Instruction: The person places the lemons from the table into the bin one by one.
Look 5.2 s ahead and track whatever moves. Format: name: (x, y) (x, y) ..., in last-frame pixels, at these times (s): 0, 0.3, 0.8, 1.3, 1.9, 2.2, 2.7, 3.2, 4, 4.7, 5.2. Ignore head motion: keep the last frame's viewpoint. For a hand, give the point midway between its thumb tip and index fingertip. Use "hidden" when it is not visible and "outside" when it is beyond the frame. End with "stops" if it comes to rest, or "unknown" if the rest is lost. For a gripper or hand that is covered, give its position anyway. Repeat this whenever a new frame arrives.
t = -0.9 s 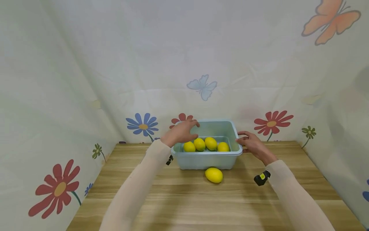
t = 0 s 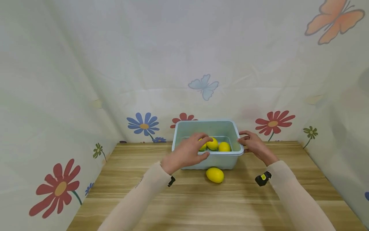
yellow lemon: (215, 175) (215, 175) (215, 175) (215, 175) (216, 176) (216, 175) (218, 178) (216, 184) (216, 178) (215, 162) (211, 149)
left hand: (207, 147) (211, 158) (216, 176) (216, 179) (216, 180) (216, 180) (217, 178) (215, 185) (216, 178) (216, 163) (211, 149)

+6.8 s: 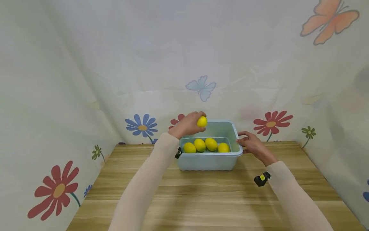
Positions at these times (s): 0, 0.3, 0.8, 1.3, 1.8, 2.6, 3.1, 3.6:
yellow lemon: (201, 122) (199, 122) (194, 123) (191, 125) (186, 136) (188, 144) stops
left hand: (201, 124) (199, 124) (194, 124) (191, 126) (189, 127) (191, 125) (189, 125) (188, 128)

